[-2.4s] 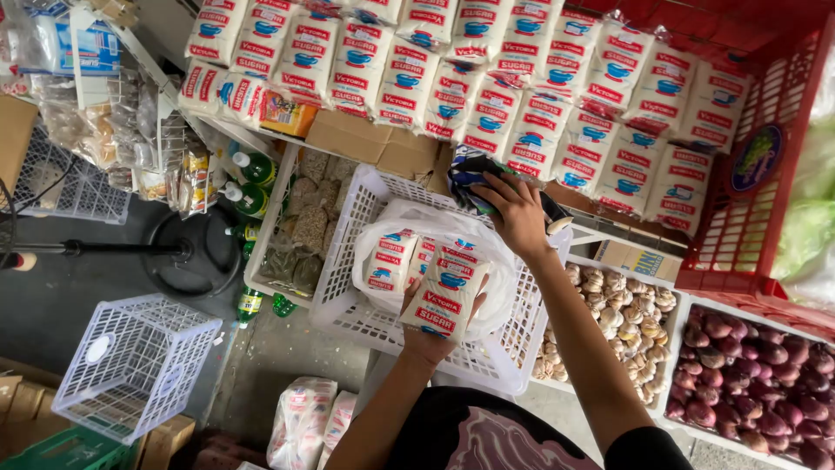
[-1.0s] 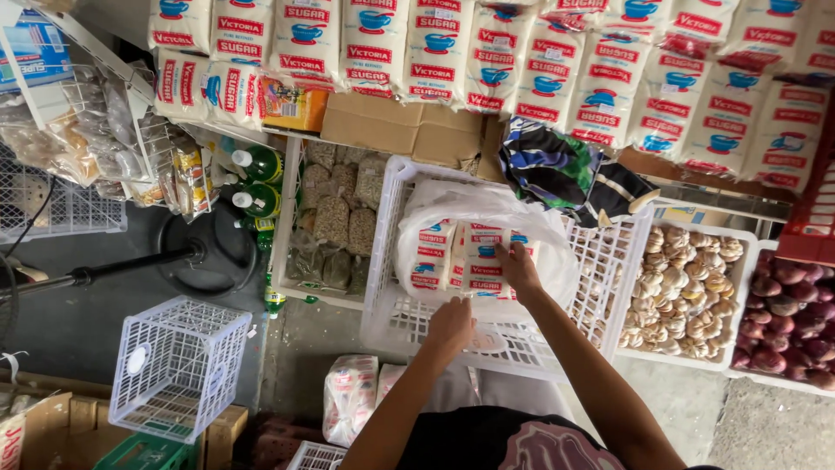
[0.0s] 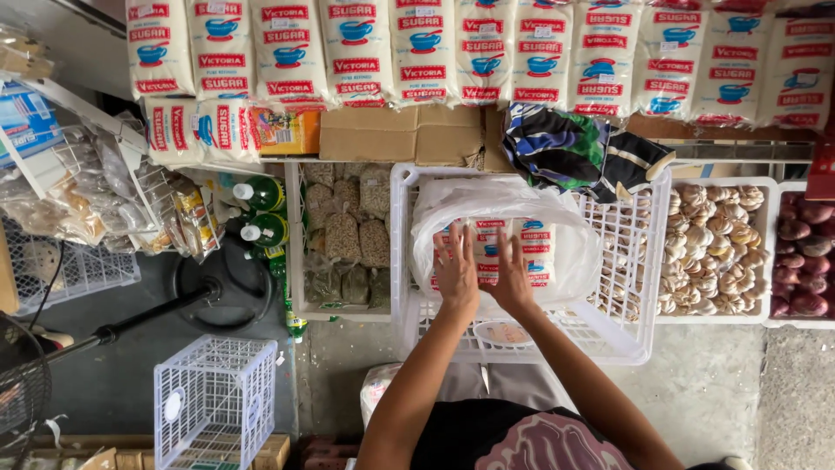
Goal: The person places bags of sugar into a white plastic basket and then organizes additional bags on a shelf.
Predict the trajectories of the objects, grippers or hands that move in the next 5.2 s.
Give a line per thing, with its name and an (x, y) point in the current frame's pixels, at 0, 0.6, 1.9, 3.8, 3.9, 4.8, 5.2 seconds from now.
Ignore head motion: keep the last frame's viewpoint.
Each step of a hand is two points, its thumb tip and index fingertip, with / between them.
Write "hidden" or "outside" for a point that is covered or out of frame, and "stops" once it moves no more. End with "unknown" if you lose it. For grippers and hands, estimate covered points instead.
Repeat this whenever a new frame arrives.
blue, green and black patterned cloth: (574, 154) (574, 154) (571, 143) hidden (614, 164) (596, 292) (696, 270)
white Victoria sugar bag: (488, 255) (488, 254) (483, 314) stops
white Victoria sugar bag: outside outside outside outside (569, 17) (699, 276) (663, 421)
left hand: (464, 259)/(465, 224) (454, 264)/(462, 226) (602, 182)/(588, 156) (515, 5)/outside (502, 20)/(530, 2) (551, 265)/(590, 244) (621, 306)/(673, 301)
right hand: (476, 286)/(503, 226) (474, 291)/(496, 231) (581, 186)/(572, 181) unknown

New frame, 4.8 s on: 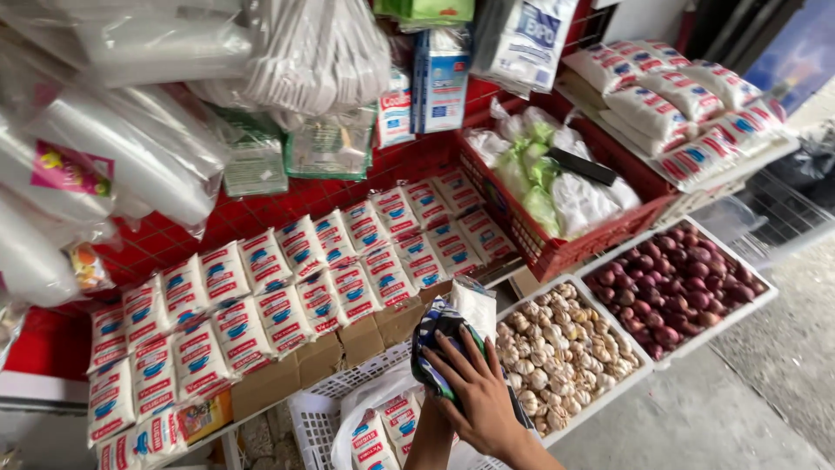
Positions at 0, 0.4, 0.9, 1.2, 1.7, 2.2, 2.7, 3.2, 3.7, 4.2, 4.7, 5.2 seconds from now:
blue, green and black patterned cloth: (444, 352) (482, 311) (512, 337) (515, 351) (521, 415) (531, 318) (549, 323) (558, 341) (507, 327) (492, 342) (519, 330) (528, 333)
white Victoria sugar bag: (472, 311) (481, 382) (494, 368) (488, 345) (525, 342) (563, 369) (561, 356) (550, 340) (526, 319) (505, 315) (504, 337) (480, 343)
left hand: (433, 362)/(446, 337) (459, 351)/(485, 332) (483, 374)/(491, 325) (476, 358)/(474, 314) (493, 346)/(508, 315) (551, 377)/(557, 319) (569, 361)/(553, 314) (543, 349)/(544, 314) (488, 333)/(514, 323) (467, 323)/(494, 312) (470, 317)/(504, 297) (442, 330)/(482, 313)
right hand: (439, 397)/(428, 349) (468, 339)/(465, 302) (512, 326)/(524, 299) (508, 349)/(525, 320) (547, 355)/(525, 346) (583, 360)/(562, 337) (580, 346)/(545, 326) (558, 347)/(565, 326) (493, 378)/(494, 336) (490, 384)/(482, 353) (528, 378)/(521, 345) (533, 342)/(534, 330)

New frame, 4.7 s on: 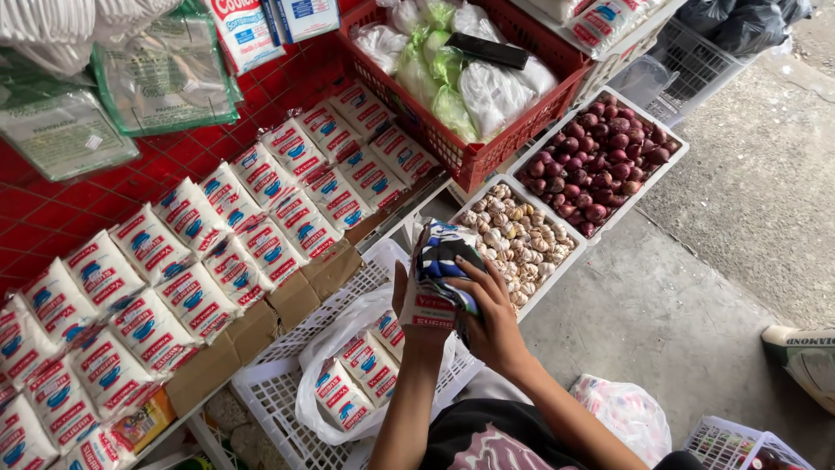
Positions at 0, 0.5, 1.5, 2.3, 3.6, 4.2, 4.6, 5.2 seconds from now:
blue, green and black patterned cloth: (446, 268) (462, 261) (309, 275) (317, 270) stops
white Victoria sugar bag: (431, 281) (410, 291) (319, 354) (382, 357) (411, 336) (418, 337) (411, 335) (412, 341)
left hand: (395, 263)/(427, 233) (370, 284)/(407, 255) (291, 372)/(302, 335) (356, 365)/(367, 345) (413, 356)/(385, 340) (409, 357)/(385, 339) (407, 358)/(387, 339) (389, 371)/(360, 346)
right hand: (465, 311)/(451, 282) (468, 268)/(468, 256) (322, 301)/(301, 287) (387, 333)/(384, 328) (416, 328)/(411, 313) (441, 363)/(436, 316) (418, 344)/(417, 304) (413, 348)/(405, 318)

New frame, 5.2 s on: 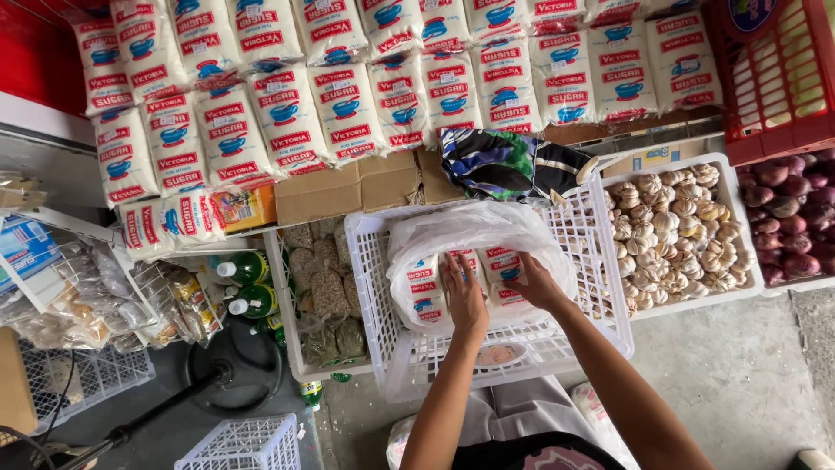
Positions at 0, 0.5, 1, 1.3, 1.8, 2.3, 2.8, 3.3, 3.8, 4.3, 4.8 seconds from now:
blue, green and black patterned cloth: (511, 166) (511, 166) (511, 166) (511, 166) (511, 166) (511, 166) (491, 192) (483, 192) (505, 253) (518, 270) (544, 281)
white Victoria sugar bag: (506, 275) (503, 274) (496, 275) (495, 277) (488, 281) (486, 281) (495, 299) stops
left hand: (469, 288)/(460, 250) (472, 293)/(457, 252) (470, 294)/(454, 250) (471, 295)/(456, 252) (470, 298)/(454, 256) (465, 303)/(473, 268) (502, 292)/(503, 273) (472, 278)/(470, 258) (464, 271)/(451, 239) (505, 287)/(498, 266) (525, 312)/(495, 262)
right hand: (504, 284)/(514, 251) (519, 246)/(523, 250) (521, 253)/(504, 254) (515, 258)/(498, 259) (508, 265)/(503, 260) (497, 272)/(504, 261) (492, 238)/(484, 207) (487, 226)/(469, 201) (551, 237)/(528, 231) (544, 295)/(537, 254) (578, 305)/(566, 259)

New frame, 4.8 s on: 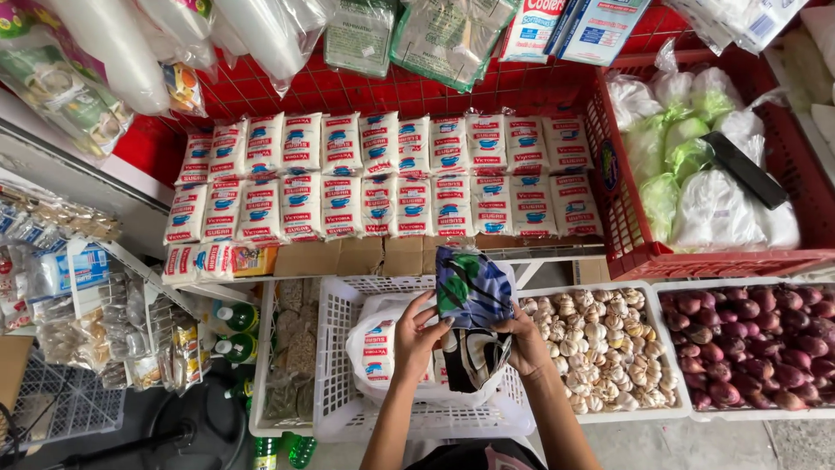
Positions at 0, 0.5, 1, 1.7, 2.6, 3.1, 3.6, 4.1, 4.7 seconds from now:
blue, green and black patterned cloth: (474, 311) (479, 301) (464, 265) (460, 251) (452, 237) (459, 237) (527, 240) (533, 285) (537, 343)
white Victoria sugar bag: (378, 142) (378, 142) (378, 142) (378, 142) (389, 152) (403, 176) (451, 230) (519, 349) (546, 341)
left hand: (452, 322)/(434, 287) (464, 306)/(438, 277) (486, 330)/(481, 297) (402, 167)/(398, 145) (414, 160)/(390, 127) (405, 166)/(396, 150) (410, 217)/(450, 203) (492, 315)/(530, 309) (492, 352)/(521, 342)
right hand: (495, 327)/(487, 293) (531, 288)/(493, 282) (491, 263)/(455, 266) (477, 252)/(476, 245) (459, 238)/(459, 231) (480, 236)/(465, 231) (554, 247)/(531, 226) (532, 321)/(534, 278) (509, 406)/(509, 357)

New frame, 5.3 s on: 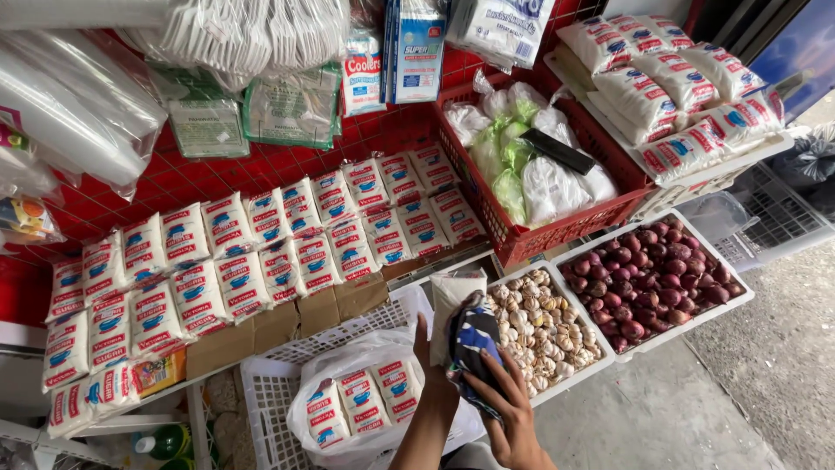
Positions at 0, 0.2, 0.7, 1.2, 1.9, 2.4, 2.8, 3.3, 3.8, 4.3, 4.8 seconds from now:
blue, green and black patterned cloth: (475, 350) (498, 363) (490, 316) (507, 311) (431, 330) (427, 376) (485, 352) (458, 312) (426, 291) (327, 268) (338, 279)
white Victoria sugar bag: (451, 313) (460, 319) (520, 352) (512, 358) (430, 358) (451, 329) (447, 334) (438, 368) (410, 342) (357, 352) (353, 346)
left hand: (416, 316)/(464, 298) (442, 321)/(462, 306) (506, 359)/(515, 315) (463, 339)/(466, 310) (430, 324)/(449, 306) (420, 332)/(435, 311) (422, 315)/(454, 307) (438, 330)/(465, 320) (387, 330)/(418, 320) (330, 358)/(353, 334) (328, 348)/(347, 328)
right hand: (487, 413)/(470, 376) (514, 415)/(496, 377) (529, 354)/(517, 336) (544, 355)/(521, 336) (429, 375)/(436, 340) (438, 429)/(429, 388) (477, 405)/(486, 361) (444, 355)/(454, 307) (427, 292)/(422, 273) (353, 290)/(324, 274) (374, 305)/(331, 296)

